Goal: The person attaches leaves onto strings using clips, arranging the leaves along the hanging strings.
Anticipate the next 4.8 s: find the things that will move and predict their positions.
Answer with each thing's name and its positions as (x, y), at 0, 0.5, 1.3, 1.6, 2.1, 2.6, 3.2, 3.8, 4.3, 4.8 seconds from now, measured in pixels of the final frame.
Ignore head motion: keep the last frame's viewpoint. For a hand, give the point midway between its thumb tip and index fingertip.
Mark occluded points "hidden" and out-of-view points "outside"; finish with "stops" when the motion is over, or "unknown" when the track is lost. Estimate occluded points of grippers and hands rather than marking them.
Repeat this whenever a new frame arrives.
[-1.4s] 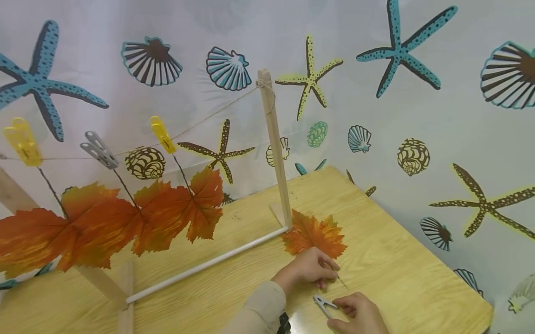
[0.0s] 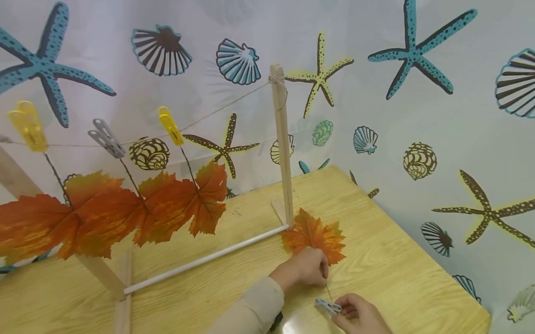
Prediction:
orange maple leaf: (314, 237) (313, 237) (312, 234) (313, 235) (312, 234) (311, 240) (306, 257) (280, 265) (273, 260) (268, 245)
gray plastic clothespin: (328, 307) (322, 307) (315, 303) (318, 302) (318, 302) (312, 302) (310, 304) (297, 295) (290, 277) (282, 264)
left hand: (304, 269) (299, 264) (298, 253) (299, 249) (293, 241) (279, 229) (267, 223) (258, 219) (254, 218) (252, 208)
right hand: (313, 296) (308, 291) (302, 285) (303, 283) (301, 283) (295, 281) (294, 283) (281, 273) (272, 259) (263, 249)

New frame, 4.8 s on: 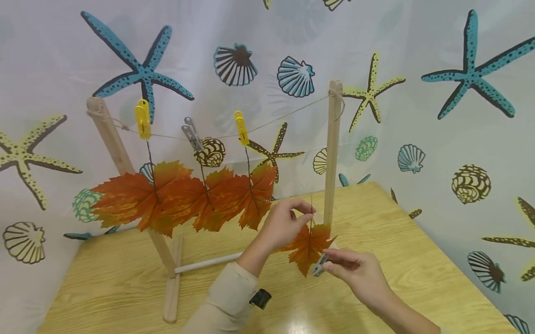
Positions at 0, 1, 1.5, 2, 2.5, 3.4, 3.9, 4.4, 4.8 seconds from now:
orange maple leaf: (309, 245) (301, 219) (296, 211) (295, 201) (295, 189) (293, 180) stops
gray plastic clothespin: (322, 264) (314, 229) (311, 209) (309, 180) (309, 167) (300, 98) (291, 99) (289, 109) (289, 113)
left hand: (296, 209) (289, 182) (284, 172) (279, 160) (280, 149) (277, 142) (275, 141) (273, 140) (275, 144)
right hand: (304, 248) (295, 218) (291, 199) (287, 173) (287, 159) (278, 96) (269, 95) (268, 105) (267, 110)

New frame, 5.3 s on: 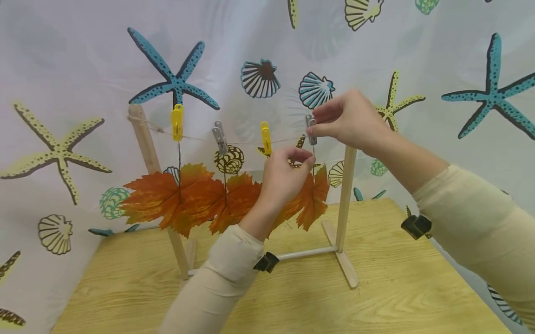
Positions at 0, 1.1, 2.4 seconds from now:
left hand: (296, 158) (289, 176) (250, 243)
right hand: (292, 129) (298, 155) (283, 235)

